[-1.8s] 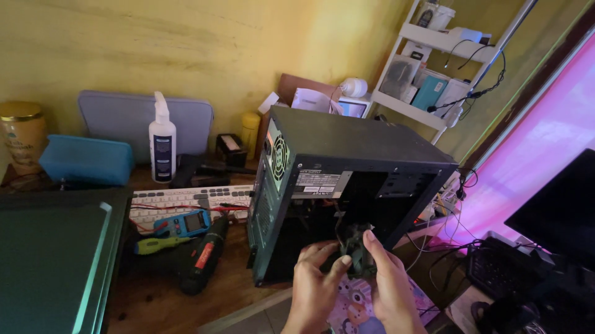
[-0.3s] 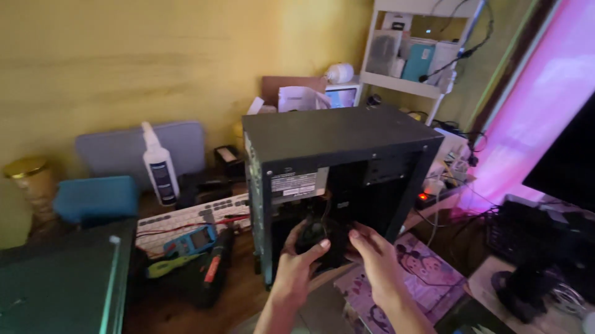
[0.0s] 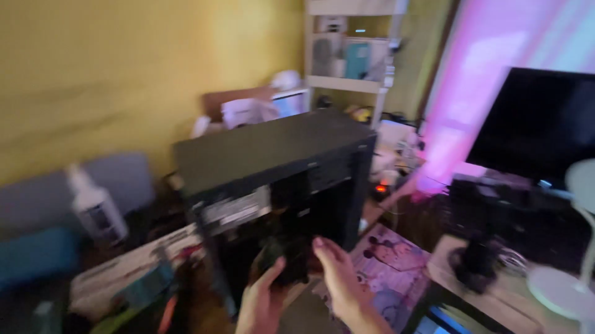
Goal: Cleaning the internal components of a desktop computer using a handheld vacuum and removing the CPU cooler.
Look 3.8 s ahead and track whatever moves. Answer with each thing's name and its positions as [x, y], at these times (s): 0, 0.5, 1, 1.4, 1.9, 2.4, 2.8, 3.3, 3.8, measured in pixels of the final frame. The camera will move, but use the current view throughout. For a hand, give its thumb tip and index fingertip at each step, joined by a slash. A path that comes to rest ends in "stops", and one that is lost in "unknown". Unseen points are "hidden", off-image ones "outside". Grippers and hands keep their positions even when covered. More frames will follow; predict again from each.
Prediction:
black CPU cooler fan: [284, 257] [289, 250] [294, 244] [294, 248] [278, 257] [260, 264] [248, 262] [253, 258] [255, 256]
small dark cleaning brush: hidden hidden hidden [445, 275] [301, 253] [281, 255] [281, 259] [282, 272] [284, 278]
right hand: [321, 244]/[316, 240] [360, 230]/[349, 226] [459, 276]/[460, 270] [442, 282]/[446, 257] [309, 262]/[304, 238] [296, 269]/[285, 252] [292, 272]/[280, 242] [291, 280]/[286, 255] [294, 277]/[298, 261]

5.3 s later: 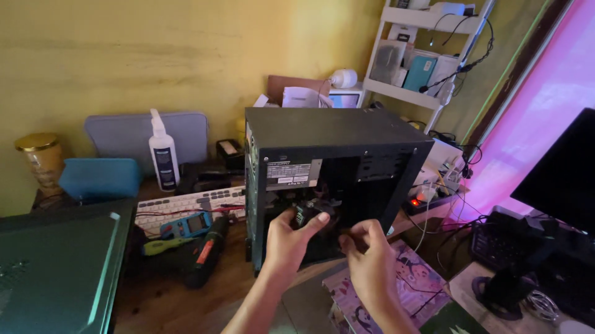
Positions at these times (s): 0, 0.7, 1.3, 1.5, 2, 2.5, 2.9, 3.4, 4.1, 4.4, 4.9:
black CPU cooler fan: [316, 214] [315, 218] [315, 213] [319, 215] [313, 214] [314, 216] [310, 220] [310, 215] [303, 215] [294, 218] [296, 218]
small dark cleaning brush: [342, 237] [340, 240] [340, 234] [341, 232] [335, 255] [338, 235] [333, 239] [331, 232] [337, 232] [336, 228] [333, 228]
left hand: [323, 216]/[317, 214] [329, 223]/[318, 213] [327, 218]/[318, 208] [332, 221]/[321, 211] [328, 220]/[317, 206] [326, 222]/[317, 210] [321, 221]/[314, 212] [320, 220]/[314, 213] [316, 216]/[309, 209] [303, 215]/[301, 208] [301, 215]/[300, 211]
right hand: [344, 235]/[355, 231] [345, 230]/[357, 233] [350, 233]/[344, 224] [345, 232]/[344, 223] [345, 249]/[342, 240] [342, 234]/[340, 227] [340, 234]/[338, 227] [338, 232]/[336, 225] [343, 231]/[345, 222] [345, 226]/[348, 219] [340, 227]/[345, 217]

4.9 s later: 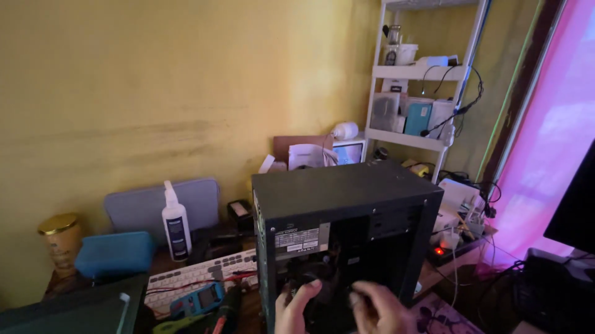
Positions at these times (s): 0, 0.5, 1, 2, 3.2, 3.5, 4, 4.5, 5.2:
black CPU cooler fan: [309, 286] [312, 287] [307, 286] [333, 300] [335, 300] [337, 302] [335, 299] [337, 305] [324, 304]
small dark cleaning brush: [350, 295] [343, 297] [344, 294] [354, 308] [345, 314] [348, 318] [341, 312] [347, 310] [344, 328]
left hand: [313, 282]/[313, 276] [321, 285]/[320, 280] [316, 286]/[316, 284] [311, 285]/[331, 279] [314, 284]/[331, 275] [301, 279]/[331, 274] [296, 276]/[332, 274] [296, 278]/[332, 277] [284, 284]/[320, 273]
right hand: [357, 294]/[361, 281] [352, 298]/[352, 284] [350, 295]/[353, 280] [366, 311]/[362, 291] [355, 314]/[351, 292] [354, 319]/[353, 299] [355, 320]/[340, 303] [358, 314]/[348, 297] [355, 324]/[352, 305]

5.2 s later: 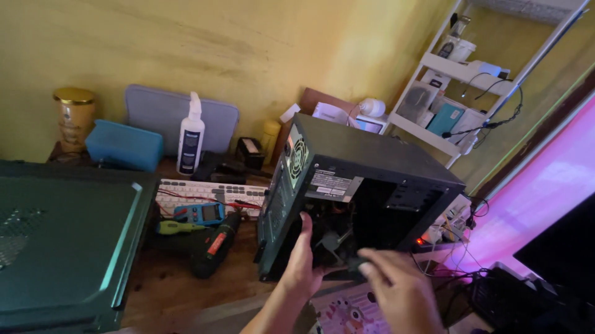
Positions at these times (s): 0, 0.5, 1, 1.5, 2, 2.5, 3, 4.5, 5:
black CPU cooler fan: [332, 245] [337, 245] [342, 240] [337, 235] [330, 233] [334, 230] [338, 237] [332, 243] [346, 240]
small dark cleaning brush: [355, 264] [355, 258] [357, 262] [358, 262] [360, 269] [356, 265] [351, 263] [366, 263] [384, 268]
left hand: [302, 217]/[333, 219] [310, 219]/[336, 225] [310, 219]/[339, 225] [326, 220]/[333, 224] [311, 216]/[326, 220] [307, 211]/[328, 233] [322, 225]/[327, 223] [321, 228]/[323, 226] [314, 214]/[341, 210]
right hand: [366, 264]/[368, 248] [363, 260]/[365, 245] [358, 266]/[363, 256] [360, 260]/[361, 257] [365, 270]/[368, 265] [358, 267]/[367, 260] [349, 269]/[356, 268] [361, 271]/[370, 267] [386, 279]/[395, 267]

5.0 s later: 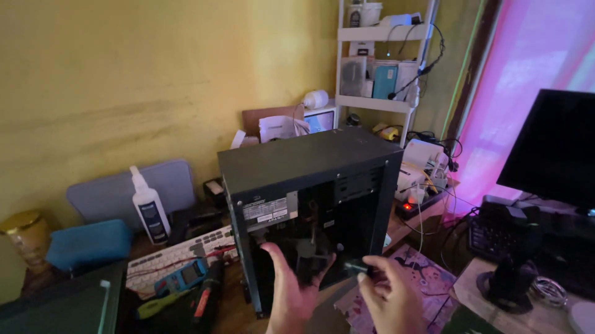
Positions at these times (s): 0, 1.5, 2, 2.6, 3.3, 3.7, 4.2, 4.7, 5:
small dark cleaning brush: [355, 266] [362, 272] [342, 267] [340, 266] [334, 270] [340, 279] [331, 268] [326, 268] [332, 265]
left hand: [264, 246]/[295, 226] [279, 255]/[319, 244] [292, 256]/[308, 242] [295, 253]/[303, 240] [289, 251]/[299, 235] [286, 249]/[298, 241] stops
right hand: [359, 277]/[365, 261] [371, 274]/[369, 262] [347, 265]/[351, 255] [348, 262]/[350, 258] [345, 263]/[342, 259] [345, 274]/[345, 273] [336, 264]/[342, 262] [334, 262]/[333, 265] [339, 259]/[336, 260]

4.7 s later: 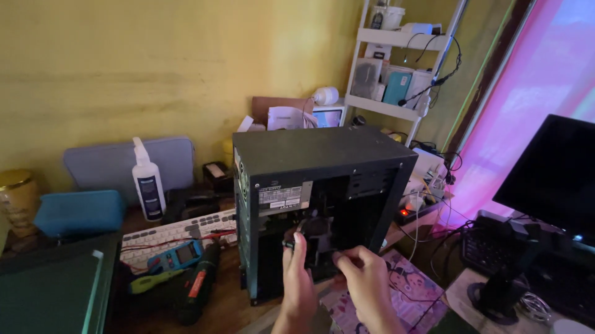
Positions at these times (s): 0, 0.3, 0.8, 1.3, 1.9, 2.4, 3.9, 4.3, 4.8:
black CPU cooler fan: [314, 245] [316, 239] [308, 246] [316, 247] [313, 251] [309, 256] [320, 256] stops
small dark cleaning brush: [332, 259] [338, 257] [342, 272] [358, 264] [360, 262] [365, 279] [328, 256] [321, 256] [312, 251]
left hand: [294, 237]/[308, 228] [297, 237]/[307, 229] [279, 232]/[300, 222] [281, 233]/[306, 223] [280, 243]/[311, 233] [276, 245]/[306, 232] [289, 251]/[318, 243] [282, 252]/[317, 243] [281, 247]/[320, 243]
right hand: [340, 254]/[339, 257] [345, 252]/[341, 253] [346, 264]/[350, 267] [367, 261]/[371, 259] [373, 261]/[375, 254] [365, 275]/[370, 268] [332, 264]/[328, 248] [324, 263]/[321, 247] [316, 259]/[310, 245]

